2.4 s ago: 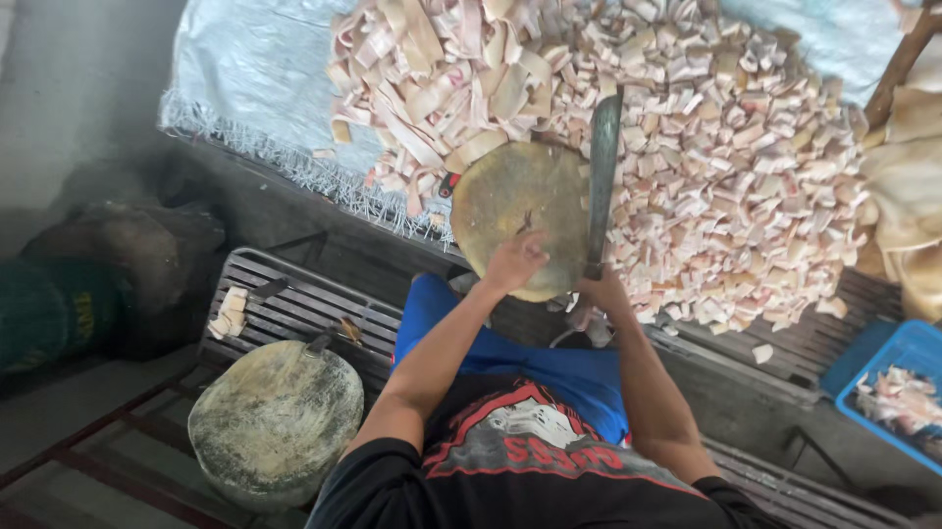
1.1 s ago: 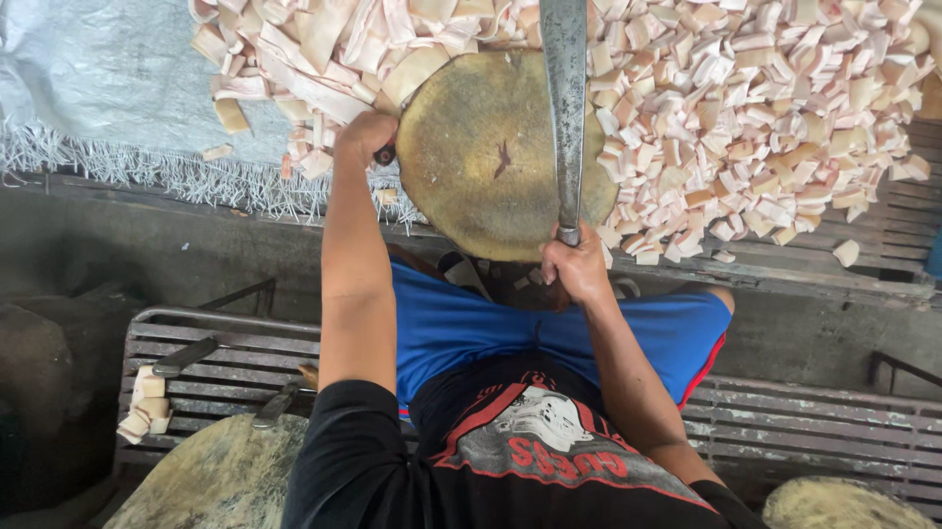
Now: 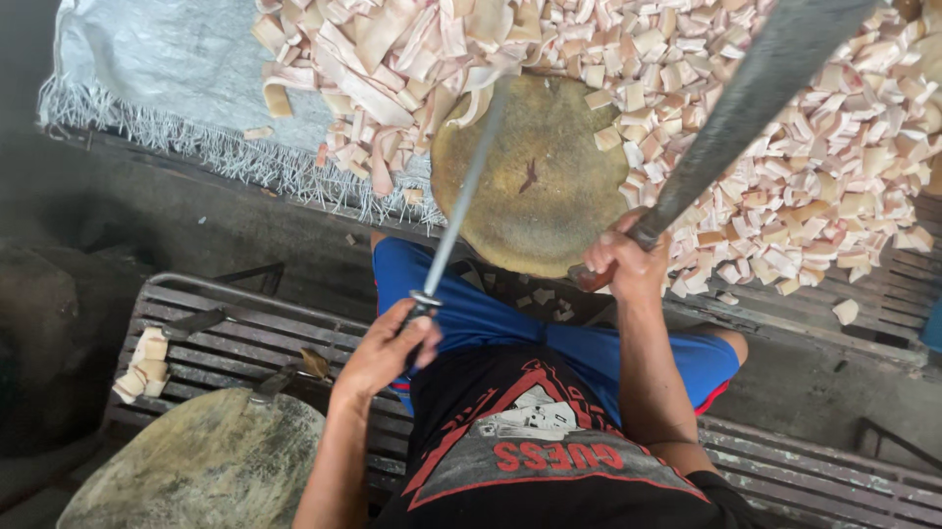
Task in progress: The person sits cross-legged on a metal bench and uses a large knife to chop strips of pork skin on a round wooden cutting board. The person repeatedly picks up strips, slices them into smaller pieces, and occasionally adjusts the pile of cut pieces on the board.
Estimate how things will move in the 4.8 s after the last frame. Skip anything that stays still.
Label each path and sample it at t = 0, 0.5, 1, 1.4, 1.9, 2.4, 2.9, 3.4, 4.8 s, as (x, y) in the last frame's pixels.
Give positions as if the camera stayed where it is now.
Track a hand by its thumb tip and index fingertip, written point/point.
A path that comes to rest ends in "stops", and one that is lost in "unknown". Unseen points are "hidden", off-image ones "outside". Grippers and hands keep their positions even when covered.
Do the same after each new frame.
large knife: (729, 129) (670, 145) (580, 200) (590, 206) (602, 215) (559, 248) (864, 175) (733, 167) (775, 154)
honing steel with red and black handle: (465, 198) (634, 131) (605, 129) (579, 181) (674, 145) (591, 148) (617, 183) (627, 169) (643, 170)
left hand: (430, 316)/(436, 314) (550, 220)/(551, 202) (538, 221)/(535, 221) (499, 279)/(498, 286) (561, 231)/(556, 223) (528, 229)/(525, 234) (521, 272)/(515, 277) (555, 239)/(550, 234) (537, 254)/(535, 251)
right hand: (610, 238)/(623, 228) (581, 290)/(594, 280) (589, 318)/(595, 307) (746, 259)/(761, 253) (593, 326)/(602, 322) (583, 311)/(594, 302) (775, 258)/(781, 259) (641, 305)/(646, 301) (645, 296)/(648, 308)

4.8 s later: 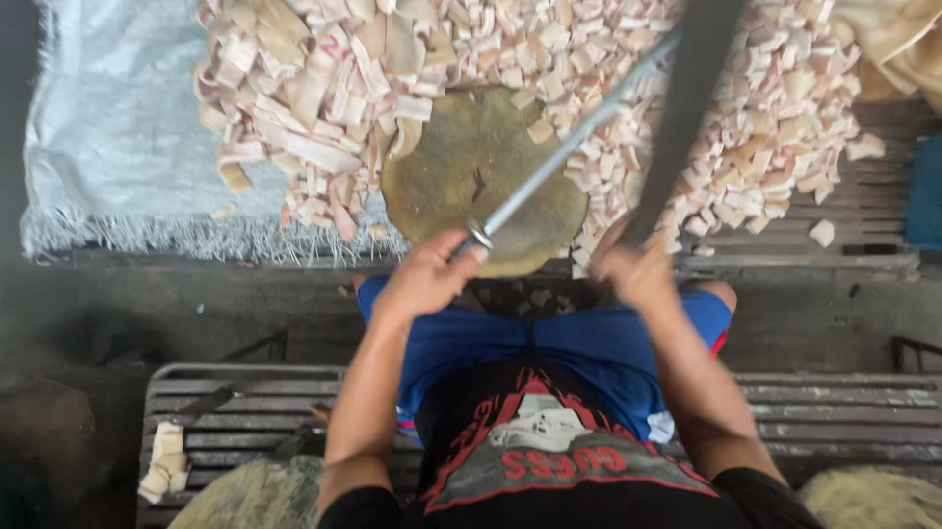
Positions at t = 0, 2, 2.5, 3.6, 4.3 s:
large knife: (684, 110) (772, 86) (391, 216) (371, 88) (369, 68)
honing steel with red and black handle: (559, 154) (572, 149) (543, 153) (326, 108) (332, 88)
left hand: (481, 255)/(481, 252) (476, 259)/(474, 260) (467, 268)/(461, 283) (347, 161)/(342, 161) (371, 165)/(322, 155)
right hand: (602, 271)/(607, 282) (631, 200)/(637, 206) (547, 254)/(556, 237) (368, 151)/(374, 149) (567, 262)/(623, 224)

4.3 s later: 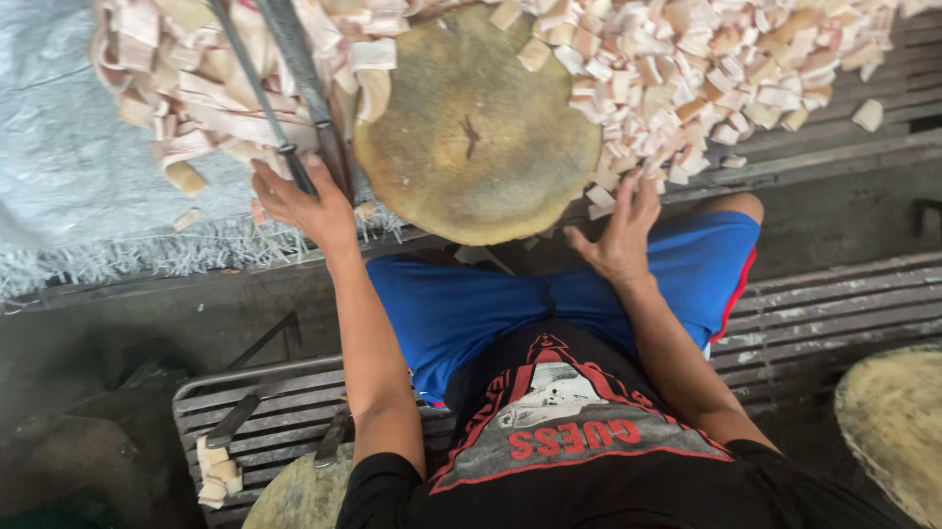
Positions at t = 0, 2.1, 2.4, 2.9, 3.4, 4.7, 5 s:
pile of chopped pork skin pieces: (699, 66) outside outside outside outside outside outside
left hand: (319, 163)/(259, 163) (644, 143)/(672, 81) (660, 126)/(664, 74) outside (607, 8)/outside (697, 98)/(691, 79) outside
right hand: (565, 227)/(622, 174) outside (711, 71)/(785, 50) outside outside outside outside

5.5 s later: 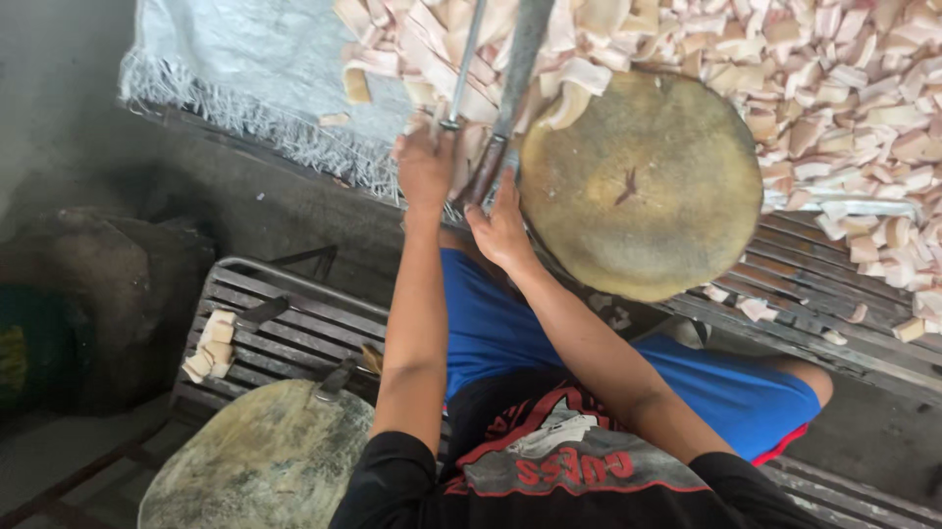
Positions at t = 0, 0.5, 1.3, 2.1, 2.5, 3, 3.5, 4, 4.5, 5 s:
large knife: (521, 66) (547, 65) (802, 217) (807, 257) (893, 294) (860, 285) (788, 264) (717, 274) (714, 273) (708, 281)
pork skin strip: hidden hidden hidden (705, 249) (711, 261) (705, 262) (694, 255) stops
left hand: (449, 131)/(432, 123) (448, 105)/(449, 89) (530, 5)/outside (679, 264)/(709, 243) (687, 276)/(702, 247) (681, 280)/(693, 241) (648, 277)/(656, 246) (638, 266)/(657, 257) (641, 261)/(655, 261) (637, 258)/(646, 258)
right hand: (470, 206)/(511, 169) (507, 162)/(522, 141) (733, 315)/(732, 314) (768, 365)/(817, 334) (812, 396)/(880, 392) (801, 395)/(858, 383) (768, 381)/(801, 353) (724, 389)/(737, 343) (723, 388)/(738, 347) (730, 400)/(742, 356)

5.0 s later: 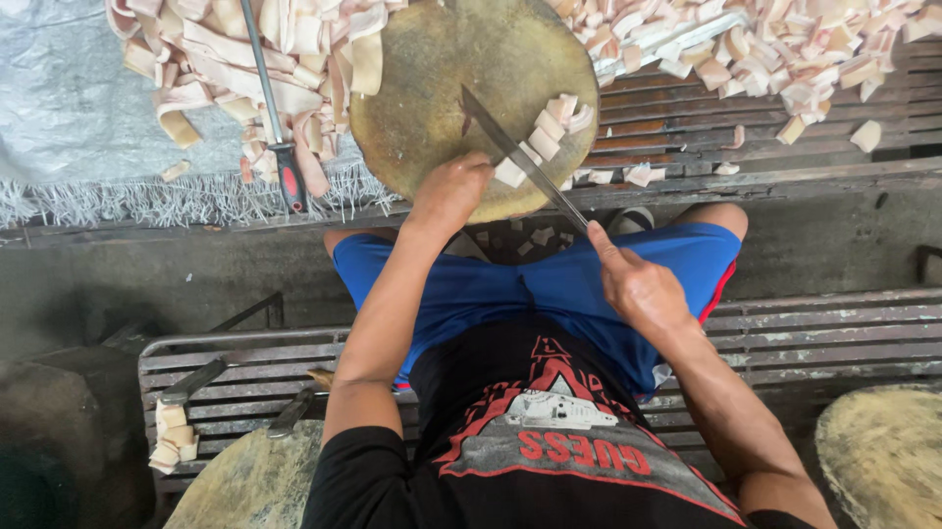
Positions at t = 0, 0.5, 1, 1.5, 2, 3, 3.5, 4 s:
large knife: (533, 170) (599, 125) (605, 95) (651, 115) (668, 118) (622, 118) (573, 133) (542, 170)
pork skin strip: (523, 159) (600, 83) hidden hidden hidden hidden hidden hidden
pork skin strip: hidden hidden outside (513, 105) (552, 148) (545, 155) (542, 153) (526, 168)
left hand: (479, 180)/(489, 176) (370, 69)/(351, 40) outside (485, 145)/(497, 117) (490, 186)/(522, 162) (507, 192)/(510, 173) (516, 180)/(521, 163) (500, 201)/(502, 184)
right hand: (607, 269)/(594, 225) (646, 212)/(642, 168) (623, 176)/(636, 132) (656, 213)/(680, 166) (675, 234)/(704, 200) (646, 241)/(662, 200) (621, 246)/(621, 200) (610, 254)/(605, 209)

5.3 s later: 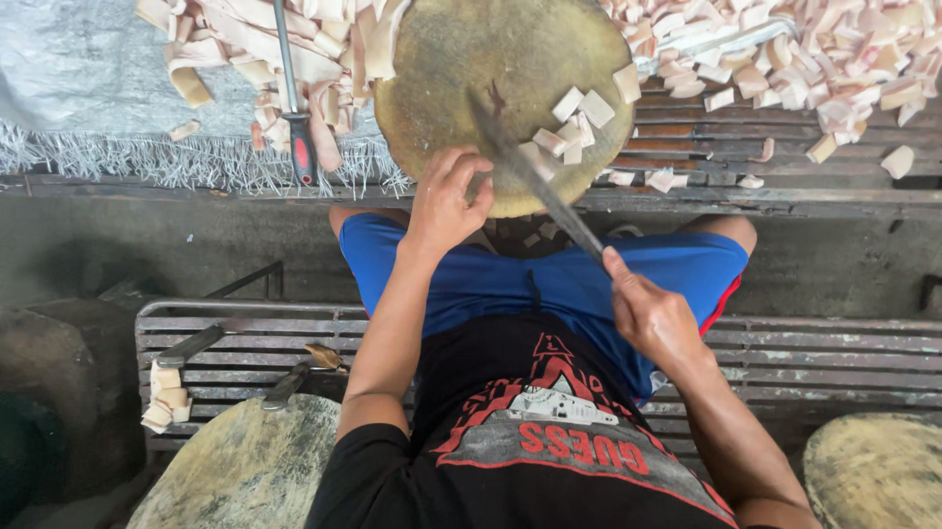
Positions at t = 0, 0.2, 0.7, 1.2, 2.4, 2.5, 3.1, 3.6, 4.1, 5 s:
large knife: (545, 191) (589, 133) (577, 46) (579, 28) (579, 28) (581, 26) (580, 105) (657, 107) (675, 115) (679, 111)
pork skin strip: (556, 144) (594, 95) hidden hidden hidden hidden hidden hidden hidden hidden
bunch of pork skin strips: hidden hidden hidden outside (442, 54) stops
pork skin strip: hidden hidden hidden hidden hidden hidden (364, 83) (564, 116) (572, 123) (561, 126)
left hand: (486, 184)/(484, 167) (476, 162)/(472, 144) outside outside (411, 75)/(386, 14) (408, 86)/(368, 42) (350, 83)/(355, 66) (536, 138)/(549, 112) (546, 142)/(556, 99) (527, 152)/(530, 125)
right hand: (620, 288)/(611, 249) (627, 226)/(626, 181) (587, 96)/(592, 52) outside (515, 72)/(512, 39) (570, 92)/(580, 57) (595, 195)/(602, 178) (653, 198)/(666, 176) (671, 217)/(703, 183) (677, 220)/(707, 184)

